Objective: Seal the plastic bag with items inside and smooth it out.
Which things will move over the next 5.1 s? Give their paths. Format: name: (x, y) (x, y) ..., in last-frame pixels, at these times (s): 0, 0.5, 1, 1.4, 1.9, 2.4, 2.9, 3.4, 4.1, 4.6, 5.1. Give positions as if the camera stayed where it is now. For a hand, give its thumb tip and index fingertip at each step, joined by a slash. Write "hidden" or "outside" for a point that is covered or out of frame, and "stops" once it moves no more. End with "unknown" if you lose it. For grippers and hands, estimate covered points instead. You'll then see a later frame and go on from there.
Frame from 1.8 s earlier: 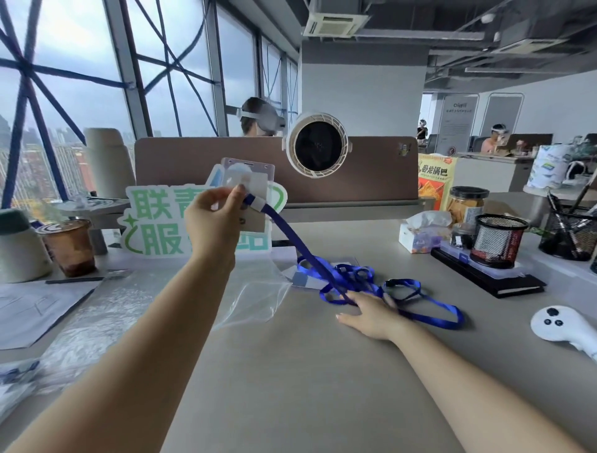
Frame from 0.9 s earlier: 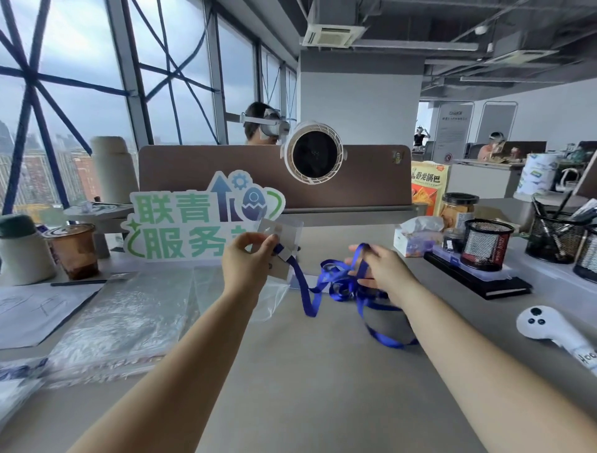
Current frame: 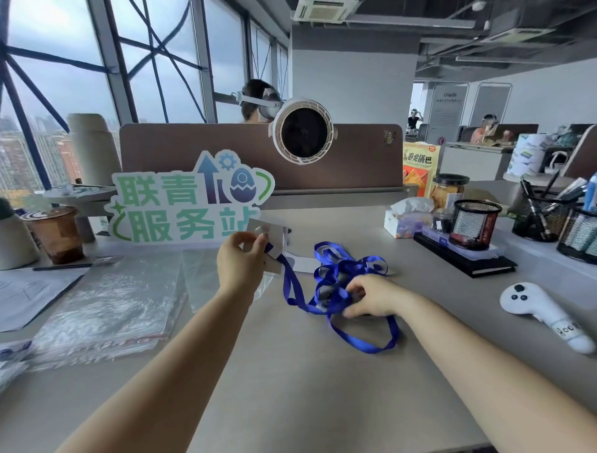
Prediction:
clear badge holder with blue lanyard: (268, 247) (235, 214) (225, 204) (207, 170) (264, 200) (275, 242) (283, 333) (277, 331) (281, 333) (278, 330) (272, 330)
tangled blue lanyard: (345, 278) (345, 275) (342, 276) (346, 267) (350, 273) (359, 272) (350, 280) (354, 279) (359, 267) (363, 276) (363, 277)
left hand: (262, 230)/(257, 234) (227, 204)/(224, 210) (221, 198)/(219, 203) (206, 172)/(203, 177) (252, 192)/(249, 195) (262, 232)/(257, 224) (326, 276)/(311, 235) (268, 213)/(278, 224) (308, 261)/(305, 269) (287, 237)/(290, 245) (266, 342)/(263, 335)
right hand: (344, 313)/(349, 298) (375, 245)/(370, 251) (347, 297)/(337, 281) (373, 236)/(370, 232) (340, 280)/(339, 287) (313, 301)/(313, 306) (323, 255)/(321, 258) (365, 291)/(363, 288) (396, 201)/(384, 207) (377, 276)/(388, 263) (290, 329)/(279, 315)

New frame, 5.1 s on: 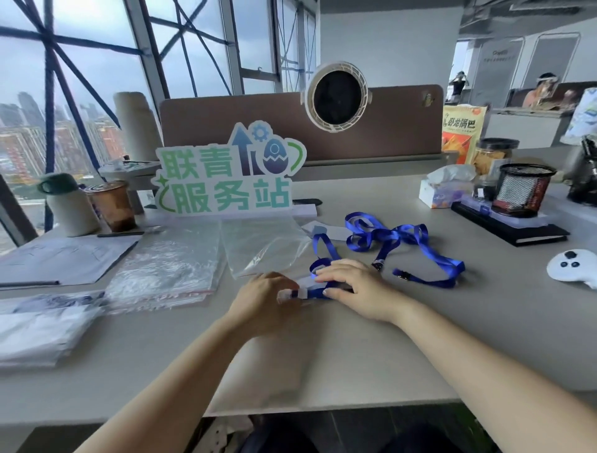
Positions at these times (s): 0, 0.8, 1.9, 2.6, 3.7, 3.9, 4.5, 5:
clear badge holder with blue lanyard: (308, 290) (313, 295) (309, 313) (314, 304) (304, 298) (308, 311) (284, 264) (309, 298)
left hand: (302, 298)/(299, 293) (307, 303)/(295, 273) (309, 301)/(304, 283) (300, 276)/(305, 278) (280, 274)/(288, 275) (292, 281)/(298, 283) (257, 261)/(263, 258) (291, 276)/(299, 277)
right hand: (325, 288)/(314, 275) (331, 290)/(332, 290) (326, 271)/(338, 270) (342, 254)/(345, 257) (324, 268)/(329, 263) (327, 266)/(331, 260) (318, 283)/(321, 285) (322, 273)/(333, 269)

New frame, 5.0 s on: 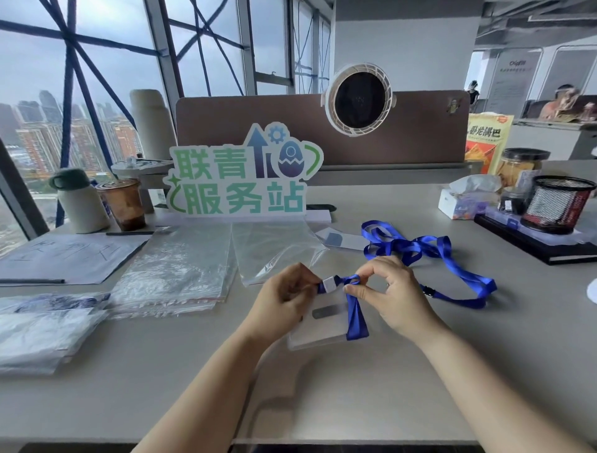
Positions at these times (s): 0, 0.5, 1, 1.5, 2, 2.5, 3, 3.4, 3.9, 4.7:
clear badge holder with blue lanyard: (328, 313) (334, 316) (335, 306) (323, 286) (334, 271) (315, 275) (299, 269) (284, 262) (302, 244) (323, 260)
clear zip bag with red seal: (275, 248) (275, 248) (275, 248) (273, 246) (299, 246) (296, 248) (303, 254) (302, 251) (302, 227) (313, 200)
left hand: (307, 287)/(316, 289) (328, 299)/(321, 282) (311, 277)/(302, 266) (267, 265)/(280, 250) (306, 282)/(326, 263) (299, 284)/(320, 264) (290, 286)/(302, 276) (277, 292)/(288, 278) (240, 176)/(241, 176) (241, 110)/(238, 113)
right hand: (343, 286)/(355, 283) (341, 290)/(340, 277) (349, 281)/(350, 276) (331, 264)/(334, 262) (347, 249)/(353, 253) (327, 272)/(335, 264) (343, 272)/(336, 265) (356, 284)/(340, 268) (357, 170)/(359, 173) (373, 109)/(377, 113)

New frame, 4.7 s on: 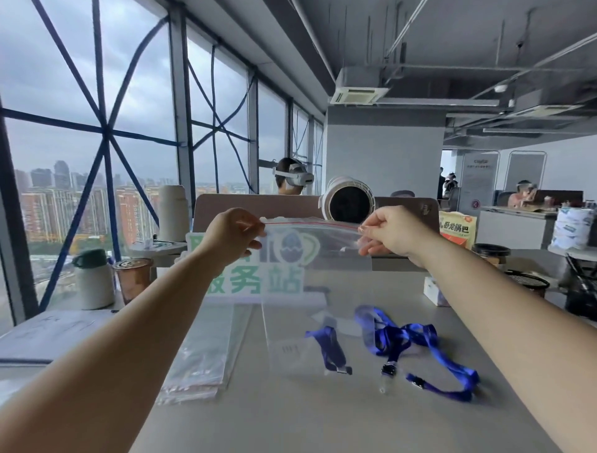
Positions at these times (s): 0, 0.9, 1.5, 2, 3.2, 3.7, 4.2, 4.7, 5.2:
clear badge holder with blue lanyard: (322, 349) (309, 288) (303, 333) stops
clear zip bag with red seal: (315, 297) (306, 257) (315, 375) (313, 370) (318, 382) (313, 369) (316, 371) (315, 380) (313, 379)
left hand: (261, 223)/(259, 226) (266, 223)/(265, 222) (271, 407)/(273, 401) (292, 365)/(293, 347) (301, 337)/(298, 321) (302, 373)/(304, 353) (315, 390)/(308, 372) (324, 446)/(323, 404) (327, 450)/(323, 405)
right hand: (360, 227)/(363, 231) (349, 228)/(351, 232) (385, 407)/(371, 403) (328, 367)/(331, 348) (310, 336)/(313, 318) (326, 369)/(320, 349) (345, 395)/(324, 372) (348, 426)/(325, 401) (347, 428)/(322, 404)

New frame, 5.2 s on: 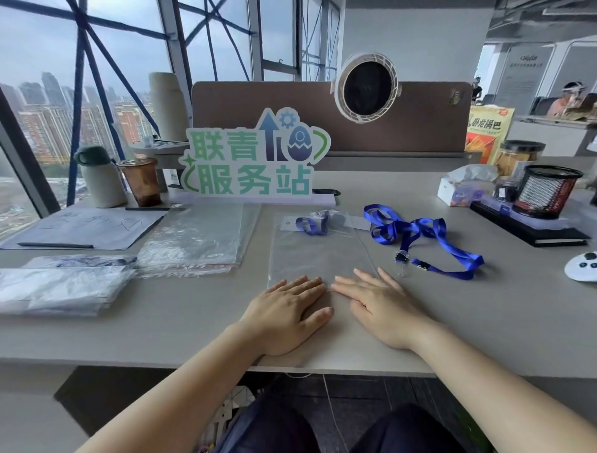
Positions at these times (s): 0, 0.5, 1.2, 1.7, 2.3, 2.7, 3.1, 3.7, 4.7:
clear badge holder with blue lanyard: (310, 224) (310, 224) (310, 224) (310, 224) (310, 224) (314, 240) (304, 245) (300, 241) (300, 241)
clear zip bag with red seal: (320, 254) (319, 254) (320, 255) (321, 257) (328, 263) (322, 263) (316, 262) (302, 259) (303, 257)
left hand: (331, 308)/(329, 279) (345, 313)/(332, 280) (311, 313)/(298, 278) (296, 316)/(277, 278) (304, 318)/(295, 293) (284, 289)/(284, 285) (271, 260)/(270, 265) (264, 252)/(252, 240) (295, 291)/(280, 267)
right hand: (351, 295)/(328, 277) (354, 295)/(330, 276) (379, 296)/(362, 276) (382, 296)/(370, 277) (370, 288)/(366, 294) (359, 284)/(365, 274) (358, 299)/(354, 271) (344, 249)/(353, 255) (338, 284)/(327, 271)

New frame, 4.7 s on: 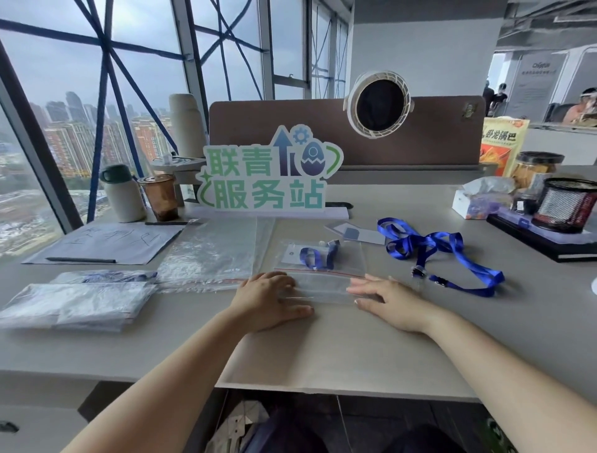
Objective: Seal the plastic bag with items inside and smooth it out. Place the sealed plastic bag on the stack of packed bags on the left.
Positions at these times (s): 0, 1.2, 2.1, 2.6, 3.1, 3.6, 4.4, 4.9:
clear badge holder with blue lanyard: (315, 257) (318, 286) (320, 296) (244, 274) (70, 283) (80, 298) stops
clear zip bag with red seal: (319, 273) (318, 290) (322, 295) (261, 270) (114, 284) (143, 293) (94, 301) (94, 301)
clear zip bag with red seal: hidden (218, 246) (218, 246) (218, 246) (218, 246) (218, 246) (233, 246) (310, 244)
left hand: (312, 308)/(296, 283) (280, 281)/(267, 278) (276, 294)/(272, 291) (196, 262)/(186, 259) (14, 271)/(0, 266) (40, 269)/(32, 259) (207, 265)/(206, 249) (327, 273)/(324, 261)
right hand: (354, 300)/(343, 287) (349, 277)/(353, 273) (360, 285)/(363, 287) (292, 257)/(298, 259) (130, 260)/(143, 265) (168, 263)/(174, 262) (261, 247)/(260, 249) (364, 252)/(362, 253)

